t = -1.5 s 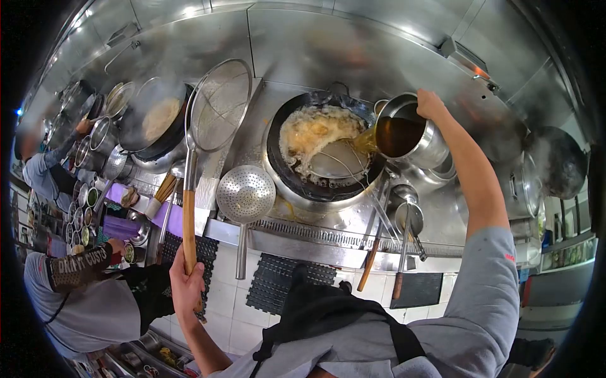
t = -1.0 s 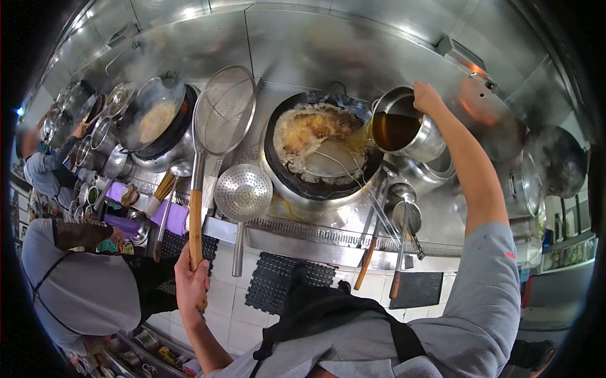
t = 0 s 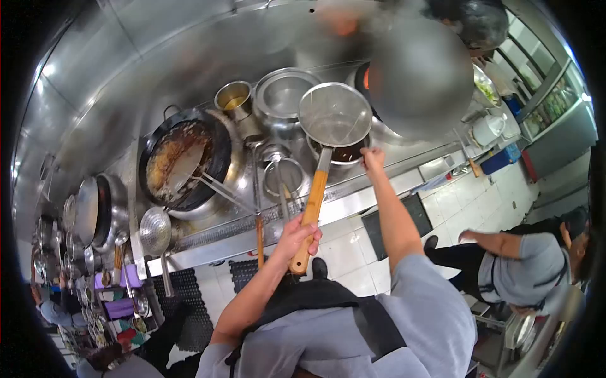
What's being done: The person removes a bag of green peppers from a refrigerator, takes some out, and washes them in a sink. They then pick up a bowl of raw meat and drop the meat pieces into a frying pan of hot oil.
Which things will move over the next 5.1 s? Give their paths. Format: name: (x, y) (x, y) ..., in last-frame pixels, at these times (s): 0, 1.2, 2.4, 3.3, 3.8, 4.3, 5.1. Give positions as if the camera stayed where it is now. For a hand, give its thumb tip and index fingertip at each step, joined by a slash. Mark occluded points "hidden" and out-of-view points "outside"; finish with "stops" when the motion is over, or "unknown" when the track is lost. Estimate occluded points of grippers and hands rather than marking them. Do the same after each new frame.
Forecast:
steel oil pot: (341, 149) (314, 159) stops
steel bowl of raw meat: hidden hidden hidden outside outside outside (191, 365)
left hand: (315, 225)/(316, 218) (169, 203)/(174, 205) (251, 341)/(253, 342) (248, 351)/(250, 350) (225, 345)/(229, 348) outside (202, 377)/(201, 373)
right hand: (361, 149)/(364, 151) (336, 292)/(337, 293) (227, 177)/(211, 168) (240, 162)/(226, 156) (241, 195)/(236, 185) (223, 288)/(220, 283) (250, 318)/(249, 312)

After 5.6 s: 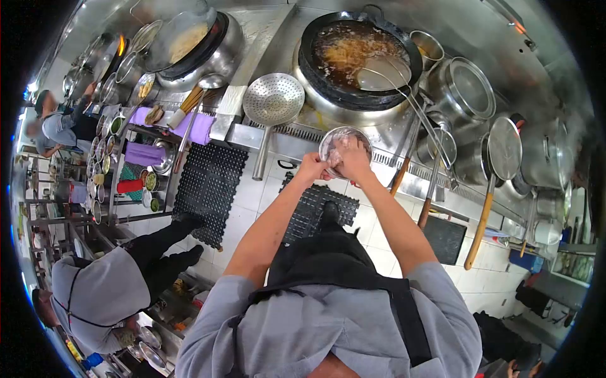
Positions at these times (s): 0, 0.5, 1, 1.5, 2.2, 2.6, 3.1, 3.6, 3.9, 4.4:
handful of raw meat pieces: hidden hidden hidden (348, 150) (353, 144) (349, 144) (347, 149) (341, 145) (340, 127) (343, 121)
left hand: (328, 163)/(329, 161) (330, 161)/(323, 141) (340, 161)/(335, 149) (344, 162)/(337, 145) (339, 138)/(340, 131) (355, 142)/(362, 138) (345, 148)/(350, 133) (336, 146)/(344, 137) (340, 131)/(344, 124) (350, 123)/(350, 123)
right hand: (340, 161)/(339, 142) (337, 154)/(341, 144) (345, 153)/(342, 145) (352, 152)/(350, 146) (363, 153)/(354, 132) (360, 147)/(352, 135) (361, 151)/(360, 143) (358, 145)/(356, 134) (354, 135)/(352, 128) (355, 126)/(350, 117)

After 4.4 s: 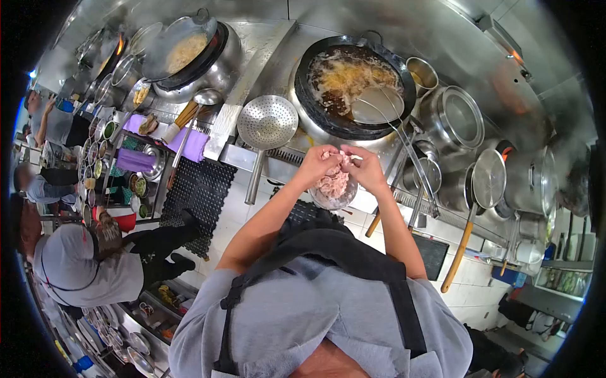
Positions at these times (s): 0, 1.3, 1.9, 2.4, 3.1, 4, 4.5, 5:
handful of raw meat pieces: (335, 157) (304, 155) (301, 147) (316, 139) (300, 134) (302, 132) (293, 130) (309, 136)
left hand: (341, 160)/(341, 158) (303, 149)/(306, 143) (305, 143)/(305, 140) (322, 145)/(323, 137) (300, 134)/(306, 130) (306, 134)/(305, 128) (292, 130)/(293, 125) (304, 135)/(307, 132)
right hand: (346, 163)/(342, 153) (351, 135)/(346, 126) (342, 100)/(340, 92) (343, 144)/(339, 139) (351, 76)/(348, 68) (325, 126)/(319, 116) (354, 91)/(352, 84) (318, 138)/(318, 126)

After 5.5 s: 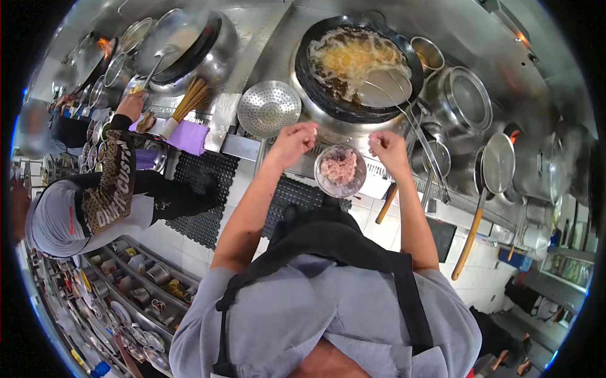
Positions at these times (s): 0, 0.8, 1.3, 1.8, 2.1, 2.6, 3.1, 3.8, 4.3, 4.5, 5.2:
handful of raw meat pieces: hidden (347, 161) (343, 165) (356, 165) (351, 162) (333, 160) (329, 148) (332, 142) (319, 149) (314, 147) (301, 136)
left hand: (315, 130)/(318, 126) (309, 119)/(311, 108) (339, 175)/(338, 158) (341, 169)/(337, 159) (344, 164)/(336, 147) (336, 156)/(340, 152) (327, 149)/(332, 137) (334, 145)/(332, 133) (321, 154)/(322, 144) (315, 151)/(318, 138) (298, 133)/(302, 121)
right hand: (372, 142)/(369, 141) (328, 166)/(329, 160) (342, 167)/(342, 160) (366, 170)/(364, 164) (364, 172)/(358, 156) (342, 166)/(338, 151) (369, 104)/(365, 93) (343, 153)/(342, 141) (358, 150)/(354, 143) (361, 141)/(353, 133) (356, 89)/(352, 87)

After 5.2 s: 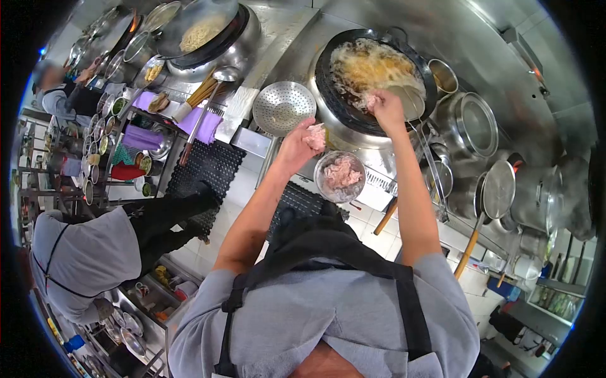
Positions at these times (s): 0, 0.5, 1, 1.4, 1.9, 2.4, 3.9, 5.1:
handful of raw meat pieces: (315, 137) (327, 142) (337, 150) (327, 145) (324, 143) (325, 140) (327, 146) hidden
left hand: (313, 134)/(318, 123) (329, 143)/(331, 138) (336, 149)/(340, 144) (324, 144)/(329, 134) (326, 142)/(329, 139) (324, 143)/(328, 132) (325, 148)/(326, 145) (320, 143)/(318, 105)
right hand: (373, 100)/(369, 97) (335, 151)/(335, 137) (349, 153)/(346, 142) (371, 109)/(368, 103) (333, 149)/(334, 136) (367, 89)/(366, 83) (331, 150)/(326, 141) (331, 120)/(331, 116)

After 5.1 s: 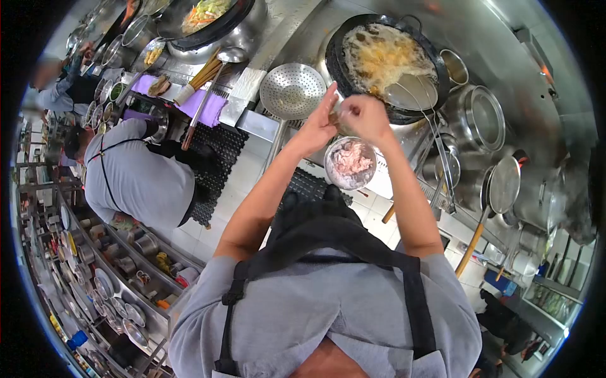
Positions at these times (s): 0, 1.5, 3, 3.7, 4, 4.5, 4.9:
handful of raw meat pieces: hidden (365, 155) (333, 144) (315, 124) (321, 123) (345, 125) (342, 122)
left hand: (335, 129)/(333, 89) (341, 162)/(338, 145) (340, 139)/(343, 132) (316, 116)/(319, 112) (322, 127)/(328, 116) (343, 125)/(346, 125) (345, 127)/(345, 124)
right hand: (348, 105)/(347, 100) (373, 160)/(368, 146) (382, 134)/(377, 124) (380, 74)/(377, 69) (376, 60)/(371, 49) (365, 126)/(362, 118) (350, 126)/(349, 124)

